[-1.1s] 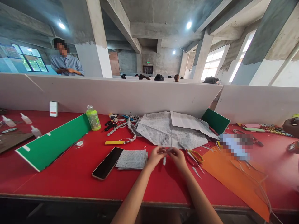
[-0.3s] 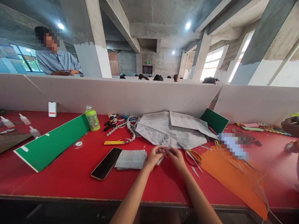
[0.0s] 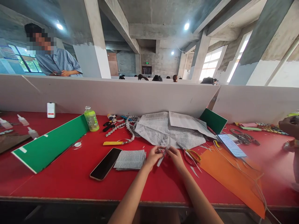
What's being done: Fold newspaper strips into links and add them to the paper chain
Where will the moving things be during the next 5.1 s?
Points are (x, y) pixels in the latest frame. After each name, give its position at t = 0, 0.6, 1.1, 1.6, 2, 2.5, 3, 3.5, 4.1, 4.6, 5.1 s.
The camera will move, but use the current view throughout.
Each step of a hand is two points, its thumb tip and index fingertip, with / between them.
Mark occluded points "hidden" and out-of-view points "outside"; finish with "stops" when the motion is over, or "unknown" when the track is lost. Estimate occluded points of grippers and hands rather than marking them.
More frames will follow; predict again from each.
narrow folded newspaper link: (161, 160) (166, 159) (165, 160) (164, 160) (164, 161) (164, 161) (166, 161) (163, 161) (163, 162) (161, 158) (164, 150)
left hand: (164, 155)/(165, 148) (166, 156)/(166, 147) (167, 157)/(166, 148) (167, 155)/(165, 148) (167, 156)/(165, 148) (167, 156)/(166, 147) (167, 156)/(166, 148) (167, 154)/(165, 145) (166, 155)/(165, 147) (164, 149)/(163, 147) (163, 151)/(163, 149)
right hand: (166, 150)/(165, 151) (166, 150)/(164, 147) (167, 149)/(164, 148) (170, 145)/(164, 149) (168, 148)/(164, 148) (167, 149)/(165, 148) (167, 149)/(165, 149) (167, 148)/(166, 152) (166, 149)/(169, 154) (163, 152)/(164, 150) (166, 150)/(168, 153)

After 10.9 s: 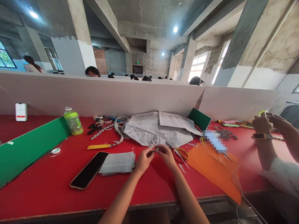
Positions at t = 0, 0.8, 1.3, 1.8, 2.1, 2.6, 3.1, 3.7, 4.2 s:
right hand: (156, 151)/(156, 148) (156, 151)/(155, 152) (157, 151)/(155, 151) (154, 153)/(153, 152) (155, 152)/(155, 150) (156, 150)/(156, 150) (157, 150)/(156, 150) (156, 151)/(155, 150) (155, 152)/(154, 152)

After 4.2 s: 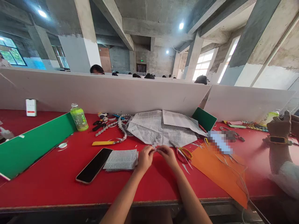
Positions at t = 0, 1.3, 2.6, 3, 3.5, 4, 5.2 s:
zigzag newspaper chain: (156, 142) (149, 152) stops
rectangular newspaper piece: hidden (123, 160) (124, 160) (123, 161) (123, 160) (127, 156) (155, 176)
left hand: (154, 150)/(156, 152) (126, 161)/(128, 152) (117, 166)/(118, 167) (117, 165)/(118, 168) (117, 170)/(114, 170) (121, 160)/(124, 159) (147, 171)/(147, 168)
right hand: (158, 151)/(158, 151) (167, 154)/(162, 150) (168, 153)/(163, 152) (167, 152)/(164, 152) (168, 153)/(164, 152) (167, 157)/(163, 152) (167, 174)/(166, 176)

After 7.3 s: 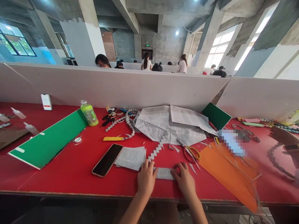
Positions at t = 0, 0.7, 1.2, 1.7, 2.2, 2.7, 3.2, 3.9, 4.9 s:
left hand: (154, 168)/(154, 165) (155, 169)/(161, 169) (160, 168)/(160, 165) (160, 176)/(162, 167) (160, 176)/(162, 167) (160, 177)/(161, 167) (159, 176)/(161, 166) (160, 176)/(161, 166) (161, 175)/(161, 164)
right hand: (174, 169)/(175, 170) (174, 170)/(169, 169) (169, 168)/(169, 167) (169, 177)/(168, 168) (169, 178)/(169, 166) (169, 177)/(169, 167) (170, 177)/(169, 168) (176, 178)/(169, 168) (170, 175)/(169, 169)

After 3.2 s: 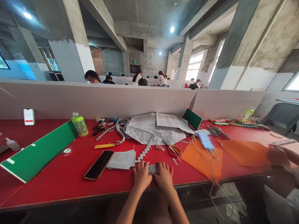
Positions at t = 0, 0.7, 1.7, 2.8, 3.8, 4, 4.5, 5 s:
rectangular newspaper piece: (153, 169) (152, 169) (152, 168) (153, 169) (152, 169) (151, 171) (151, 182) (151, 181)
left hand: (148, 173)/(150, 164) (148, 172)/(149, 164) (150, 171)/(149, 163) (143, 173)/(150, 166) (139, 174)/(149, 170) (145, 182)/(150, 173) (144, 189)/(148, 186) (142, 187)/(145, 187)
right hand: (157, 172)/(156, 165) (162, 172)/(157, 165) (157, 170)/(156, 165) (165, 176)/(157, 165) (166, 177)/(157, 166) (163, 178)/(156, 170) (161, 187)/(158, 184) (162, 183)/(160, 186)

